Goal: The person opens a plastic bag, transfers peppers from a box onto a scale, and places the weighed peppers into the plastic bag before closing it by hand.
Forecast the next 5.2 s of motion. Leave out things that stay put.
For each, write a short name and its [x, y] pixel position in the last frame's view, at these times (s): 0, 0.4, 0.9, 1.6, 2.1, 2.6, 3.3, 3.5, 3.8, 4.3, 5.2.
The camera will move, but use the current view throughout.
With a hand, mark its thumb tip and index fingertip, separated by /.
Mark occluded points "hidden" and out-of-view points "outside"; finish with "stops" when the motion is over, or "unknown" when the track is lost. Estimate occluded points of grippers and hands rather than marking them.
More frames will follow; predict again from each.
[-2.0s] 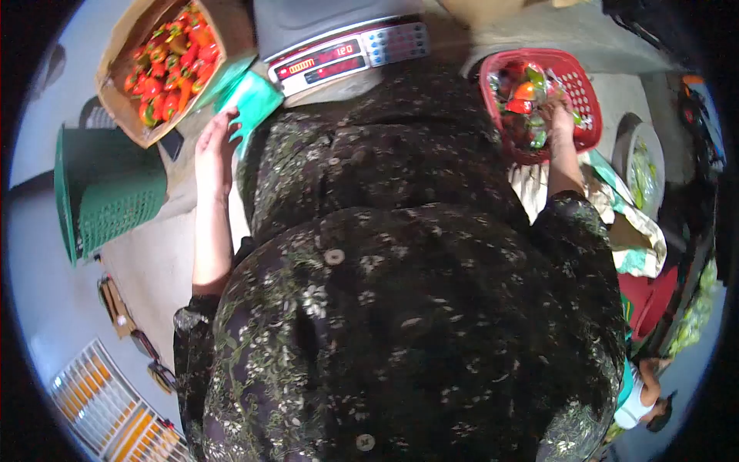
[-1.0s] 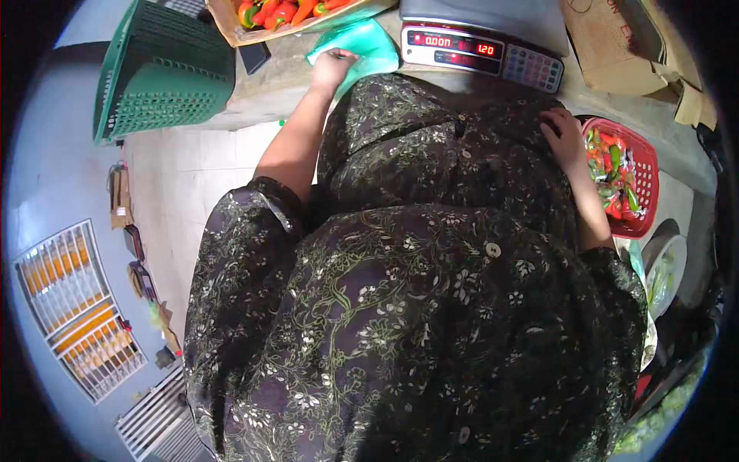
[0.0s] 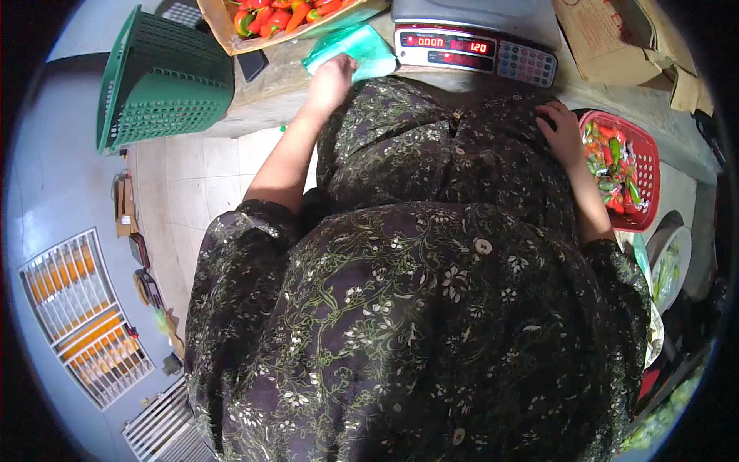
clear plastic bag: hidden [342, 60] [464, 107] [440, 67] [444, 79] [450, 80] [453, 82] [461, 92] [458, 80] [487, 81] [469, 105]
left hand: [353, 63]/[350, 66] [352, 57]/[345, 66] [472, 144]/[467, 90] [321, 35]/[331, 46] [334, 32]/[345, 54] [345, 50]/[349, 65] [352, 63]/[354, 73] [368, 55]/[375, 66] [353, 62]/[358, 69] [442, 86]/[435, 60] [446, 107]/[459, 86]
right hand: [539, 121]/[540, 107] [538, 121]/[541, 106] [463, 101]/[454, 100] [572, 76]/[554, 75] [568, 78]/[553, 80] [576, 78]/[561, 81] [578, 81]/[564, 82] [584, 83]/[572, 82] [583, 82]/[571, 81] [476, 97]/[474, 90] [495, 82]/[491, 91]

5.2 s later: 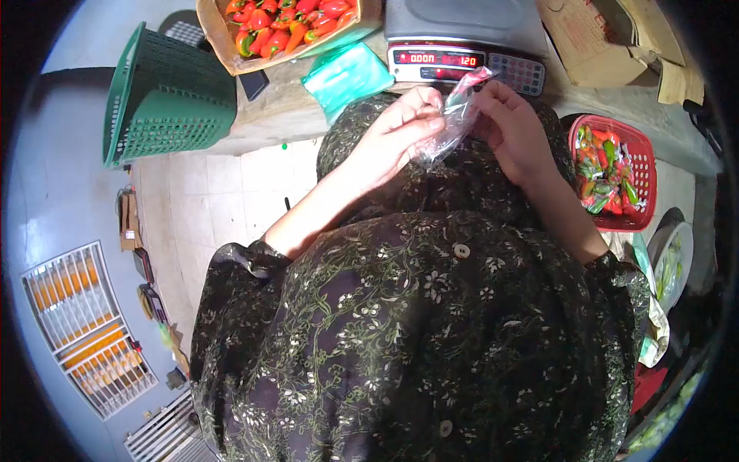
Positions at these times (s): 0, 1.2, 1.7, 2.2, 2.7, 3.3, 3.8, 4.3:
clear plastic bag: [455, 118] [442, 120] [423, 116] [422, 122] [450, 94] [448, 95] [437, 90] [443, 98]
left hand: [433, 121]/[445, 101] [425, 128]/[425, 76] [409, 93]/[397, 92] [399, 90]/[389, 71] [419, 110]/[425, 109] [451, 118]/[445, 79] [416, 90]/[427, 69] [263, 41]/[256, 34]
right hand: [479, 95]/[476, 104] [453, 118]/[451, 114] [433, 153]/[452, 153] [445, 131]/[438, 130] [472, 80]/[454, 75] [452, 116]/[446, 98] [470, 110]/[449, 93] [470, 119]/[455, 113]

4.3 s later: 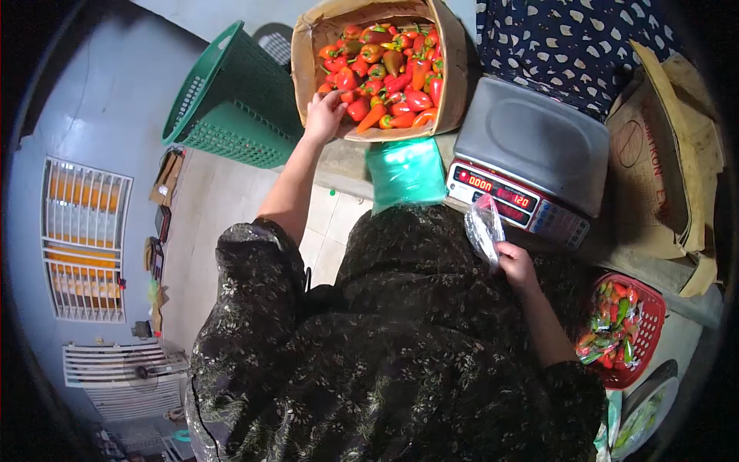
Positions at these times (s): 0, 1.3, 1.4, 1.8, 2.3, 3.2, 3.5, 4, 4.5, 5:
long orange-red pepper: hidden hidden [377, 47] [555, 124] [544, 144] stops
short red pepper: hidden hidden hidden [531, 128] [514, 126] [491, 124] stops
left hand: [342, 106]/[338, 95] [397, 66]/[384, 45] [394, 54]/[374, 42] [552, 142]/[552, 110] [545, 142]/[532, 116] [455, 68]/[454, 47] [375, 38]/[357, 25] [390, 43]/[376, 26] [405, 42]/[409, 43] [391, 40]/[391, 29]
right hand: [500, 260]/[488, 249] [491, 270]/[478, 257] [493, 269]/[480, 256] [491, 271]/[477, 258] [489, 268]/[477, 255] [489, 259]/[479, 251] [489, 254]/[484, 252] [489, 248]/[483, 245] [491, 251]/[486, 247] [489, 242]/[483, 243]

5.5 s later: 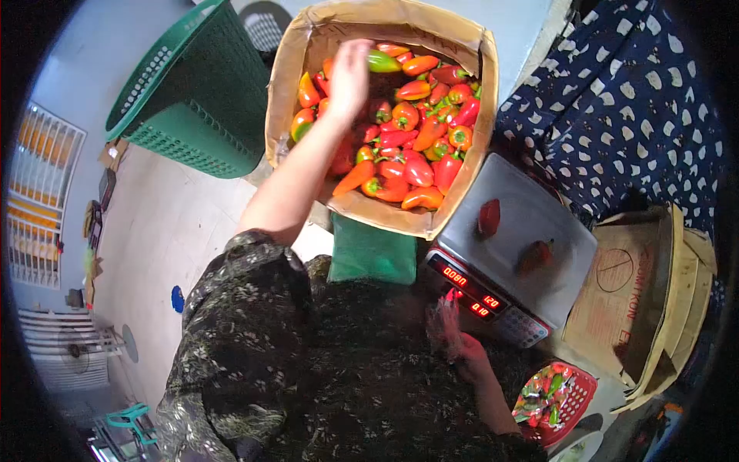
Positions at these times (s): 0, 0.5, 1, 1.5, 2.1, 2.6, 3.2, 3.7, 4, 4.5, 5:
clear plastic bag: [445, 326] [442, 325] [443, 325] [444, 329] [441, 336] [433, 333] [440, 338] [433, 344] [433, 338] [431, 332] [432, 331]
yellow-green pepper: hidden hidden hidden [403, 58] [538, 214] [520, 215] stops
long green pepper: [382, 62] hidden hidden hidden hidden hidden [522, 251] [508, 241] stops
left hand: [368, 49]/[366, 42] [373, 88]/[381, 81] [394, 86]/[391, 75] [415, 65]/[402, 57] [549, 221]/[534, 204] [535, 219]/[519, 204] [551, 253]/[553, 238] [420, 348]/[431, 335] [414, 343]/[432, 327] [398, 239]/[401, 225] [346, 139]/[332, 129]
right hand: [451, 343]/[443, 334] [448, 345]/[441, 336] [449, 346]/[442, 335] [453, 349]/[443, 339] [446, 361]/[438, 347] [439, 355]/[432, 342] [445, 362]/[438, 349] [440, 358]/[435, 349] [442, 354]/[435, 341] stops

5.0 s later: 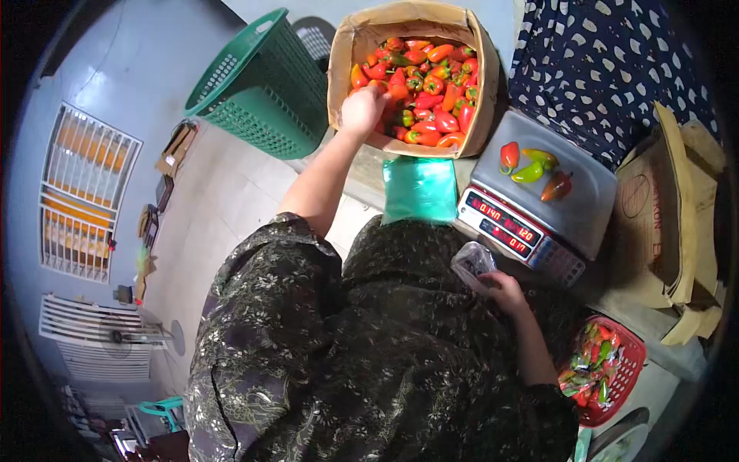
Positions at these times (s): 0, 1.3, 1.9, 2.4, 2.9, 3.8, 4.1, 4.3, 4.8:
clear plastic bag: [475, 267] [477, 266] [473, 265] [473, 264] [475, 263] [487, 254] [490, 266] [494, 259] [507, 261]
long orange-red pepper: [557, 186] [557, 186] [557, 186] [557, 186] [557, 186] [562, 182] [523, 235] [486, 271] hidden
left hand: [388, 99]/[377, 95] [572, 219]/[583, 198] [510, 164]/[513, 147] [517, 179]/[520, 163] [517, 177]/[521, 162] [562, 192]/[558, 158] [521, 250]/[536, 224] [478, 285]/[497, 270] [499, 277]/[511, 272]
right hand: [482, 291]/[479, 277] [491, 296]/[481, 279] [487, 295]/[479, 278] [486, 293]/[478, 276] [488, 293]/[479, 275] [495, 284]/[491, 264] [498, 284]/[497, 261] [496, 276]/[502, 254] [495, 286]/[495, 264]

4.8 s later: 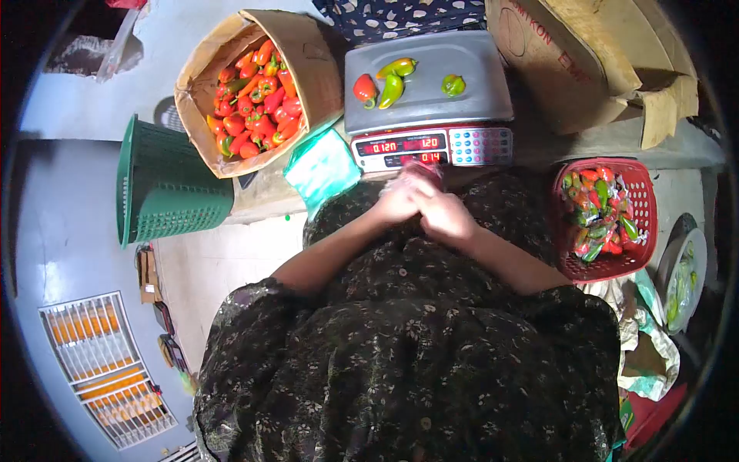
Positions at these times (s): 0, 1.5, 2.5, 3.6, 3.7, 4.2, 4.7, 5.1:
clear plastic bag: [420, 179] [417, 221] [461, 173] [409, 238] [407, 241] [382, 247] [363, 255] [381, 211]
long orange-red pepper: hidden hidden [446, 190] hidden hidden hidden hidden [397, 277]
yellow-green pepper: [397, 68] [397, 68] [421, 66] hidden hidden hidden hidden [394, 220]
long green pepper: [390, 90] [390, 90] [411, 91] [440, 237] [438, 244] [419, 240] [397, 235] [377, 230]
left hand: [427, 198]/[435, 185] [420, 250]/[429, 235] [414, 86]/[408, 63] [431, 245]/[448, 215] [429, 246]/[443, 218] [405, 254]/[415, 234] [408, 237]/[418, 213] [399, 173]/[404, 149]
right hand: [423, 209]/[408, 191] [426, 210]/[408, 185] [498, 182]/[480, 126] [378, 296]/[340, 264] [381, 296]/[342, 264] [359, 300]/[327, 268] [360, 259]/[319, 236] [340, 212]/[305, 160]

